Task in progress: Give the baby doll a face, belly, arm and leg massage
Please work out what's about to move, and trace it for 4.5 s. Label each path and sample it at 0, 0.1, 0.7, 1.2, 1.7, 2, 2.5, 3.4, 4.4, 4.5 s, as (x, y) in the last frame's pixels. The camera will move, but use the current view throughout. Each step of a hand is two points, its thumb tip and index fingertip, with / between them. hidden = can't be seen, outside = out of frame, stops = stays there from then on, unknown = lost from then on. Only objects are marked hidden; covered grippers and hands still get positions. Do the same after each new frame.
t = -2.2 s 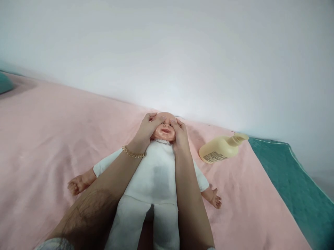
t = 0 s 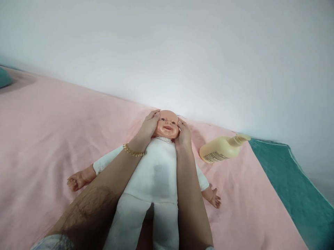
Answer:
left hand: (161, 111)/(163, 111) (163, 110)/(164, 112) (165, 113)/(163, 112) (158, 113)/(161, 110) (167, 115)/(162, 111) (166, 113)/(162, 111) (162, 111)/(163, 110) (164, 114)/(161, 111) (160, 121)/(158, 114) (164, 127)/(158, 115)

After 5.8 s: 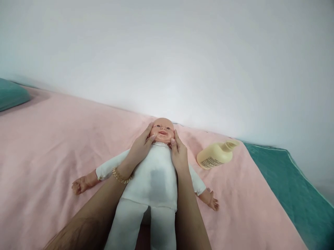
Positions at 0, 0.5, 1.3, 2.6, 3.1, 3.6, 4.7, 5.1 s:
left hand: (154, 133)/(151, 122) (160, 138)/(151, 123) (154, 132)/(152, 124) (154, 131)/(153, 124) (160, 138)/(153, 124) (155, 134)/(153, 124) (158, 136)/(153, 124) (153, 131)/(153, 124)
right hand: (172, 136)/(174, 129) (163, 138)/(175, 130) (172, 135)/(175, 130) (171, 136)/(175, 130) (164, 138)/(174, 130) (172, 136)/(174, 130) (167, 137)/(175, 130) (173, 135)/(174, 130)

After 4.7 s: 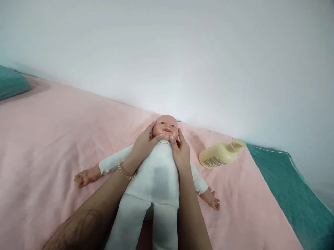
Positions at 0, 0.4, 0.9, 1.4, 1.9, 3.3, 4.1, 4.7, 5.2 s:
left hand: (162, 133)/(156, 121) (157, 128)/(157, 121) (164, 134)/(157, 120) (162, 133)/(157, 120) (156, 127)/(155, 121) (157, 128)/(155, 120) (158, 128)/(148, 117) (201, 138)/(200, 140) (237, 127)/(230, 146)
right hand: (171, 135)/(178, 127) (177, 133)/(178, 127) (168, 136)/(178, 127) (172, 134)/(179, 128) (177, 133)/(178, 128) (177, 133)/(178, 127) (174, 138)/(178, 131) (255, 152)/(245, 139) (241, 153)/(236, 139)

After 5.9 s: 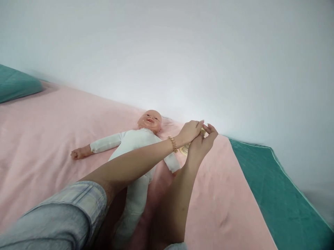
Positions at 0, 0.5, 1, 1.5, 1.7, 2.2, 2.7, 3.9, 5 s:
right hand: (203, 130)/(207, 123) (201, 131)/(207, 123) (136, 121)/(145, 112) (143, 127)/(140, 118) (139, 133)/(137, 132) (132, 148)/(136, 133) (148, 144)/(145, 133) (126, 161)/(117, 150) (153, 146)/(156, 137)

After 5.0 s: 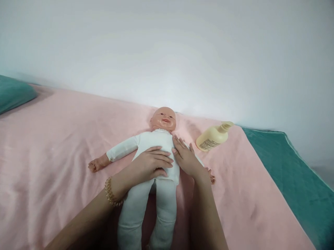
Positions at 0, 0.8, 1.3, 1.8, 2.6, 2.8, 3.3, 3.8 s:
left hand: (168, 169)/(174, 170) (152, 142)/(156, 134) (143, 140)/(151, 131) (144, 140)/(150, 133) (167, 171)/(176, 180) (167, 173)/(173, 164) (157, 147)/(161, 137) (141, 139)/(146, 133)
right hand: (173, 148)/(172, 137) (173, 147)/(172, 137) (150, 175)/(138, 162) (153, 164)/(156, 139) (169, 171)/(173, 140) (169, 171)/(173, 140) (168, 173)/(174, 140) (164, 170)/(167, 145)

